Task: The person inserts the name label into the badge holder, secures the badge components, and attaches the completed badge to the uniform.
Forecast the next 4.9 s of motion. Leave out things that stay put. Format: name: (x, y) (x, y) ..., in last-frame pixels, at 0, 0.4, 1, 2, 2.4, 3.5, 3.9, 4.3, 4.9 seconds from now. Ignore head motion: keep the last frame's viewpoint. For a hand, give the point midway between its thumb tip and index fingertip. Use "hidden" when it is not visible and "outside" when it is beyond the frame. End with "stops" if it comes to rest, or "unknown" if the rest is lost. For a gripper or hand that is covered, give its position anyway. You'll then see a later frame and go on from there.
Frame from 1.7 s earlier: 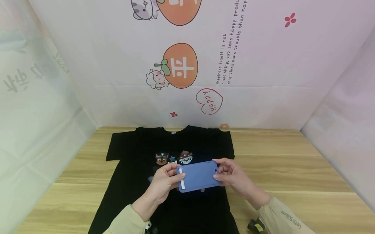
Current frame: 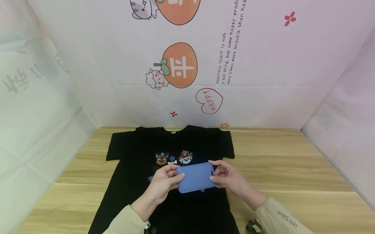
blue badge holder: (196, 177) (195, 177) (188, 175) (174, 175) stops
left hand: (188, 172) (186, 172) (178, 170) (166, 173) stops
right hand: (213, 169) (213, 167) (217, 163) (207, 166) (206, 170) (206, 176) (205, 176) (206, 173) (209, 170)

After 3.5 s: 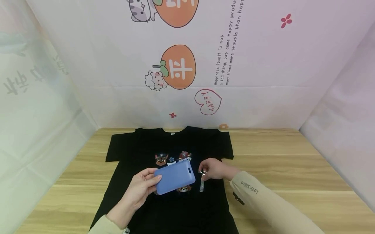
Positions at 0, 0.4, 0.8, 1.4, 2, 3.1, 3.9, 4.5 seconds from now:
blue badge holder: (175, 177) (174, 177) (175, 178) (175, 177) (176, 176) (184, 175) (187, 176) (188, 176)
metal badge clip with safety pin and clear strap: (203, 181) (202, 182) (202, 181) (202, 177) (208, 171) (213, 168) (211, 170) (209, 168)
left hand: (165, 174) (165, 174) (166, 174) (166, 174) (167, 173) (174, 171) (177, 172) (178, 172)
right hand: (205, 177) (204, 176) (205, 174) (208, 170) (215, 168) (219, 166) (216, 168) (215, 167)

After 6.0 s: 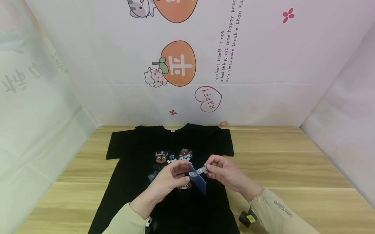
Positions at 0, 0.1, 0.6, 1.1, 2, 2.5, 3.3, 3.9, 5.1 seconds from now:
blue badge holder: (199, 181) (198, 185) (196, 187) (195, 193) (184, 205) (190, 201) (184, 203) (189, 199) (196, 205)
metal badge clip with safety pin and clear strap: (202, 170) (202, 171) (199, 171) (199, 172) (198, 174) (198, 171) (201, 173) (203, 170) (209, 176)
left hand: (195, 171) (196, 171) (198, 170) (200, 174) (202, 182) (200, 181) (203, 183) (204, 180) (207, 186)
right hand: (210, 166) (210, 167) (207, 168) (204, 168) (201, 170) (198, 165) (201, 166) (206, 164) (213, 173)

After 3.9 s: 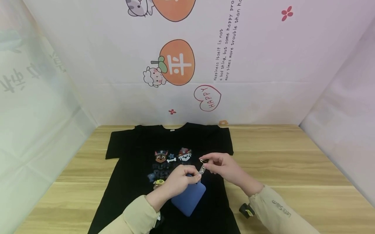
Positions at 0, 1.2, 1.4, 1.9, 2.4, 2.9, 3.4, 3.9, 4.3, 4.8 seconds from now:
blue badge holder: (189, 198) (195, 204) (194, 206) (205, 202) (211, 191) stops
metal badge clip with safety pin and clear strap: (203, 169) (208, 175) (209, 179) (207, 178) (212, 171) (210, 173) (208, 169) stops
left hand: (204, 179) (206, 185) (206, 187) (215, 182) (203, 162) (207, 165) (206, 164) stops
right hand: (206, 163) (213, 172) (214, 178) (213, 174) (216, 165) (212, 166) (215, 162) (217, 165) (216, 163) (214, 163)

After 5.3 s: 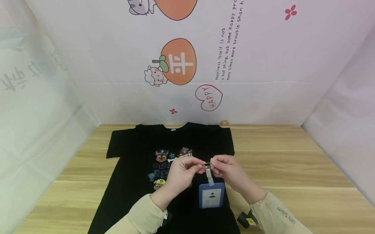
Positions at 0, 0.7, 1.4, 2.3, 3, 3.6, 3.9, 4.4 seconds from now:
blue badge holder: (212, 196) (211, 199) (212, 200) (208, 198) (203, 193) (203, 193) (202, 191) (201, 190)
metal badge clip with safety pin and clear strap: (209, 172) (208, 176) (209, 175) (206, 174) (197, 164) stops
left hand: (208, 165) (207, 168) (208, 168) (206, 164) (197, 155) (200, 155) stops
right hand: (215, 165) (214, 169) (214, 166) (213, 165) (221, 147) (218, 146) (215, 149) (213, 156)

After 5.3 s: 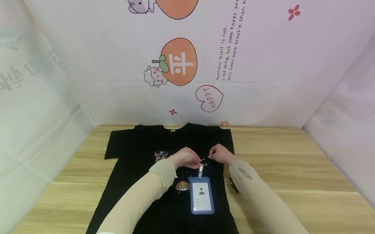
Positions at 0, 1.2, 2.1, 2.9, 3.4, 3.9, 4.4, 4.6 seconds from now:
blue badge holder: (202, 196) (202, 189) stops
left hand: (204, 162) (207, 157) (206, 155) (207, 155) (207, 155) (203, 151) (207, 155) (206, 155)

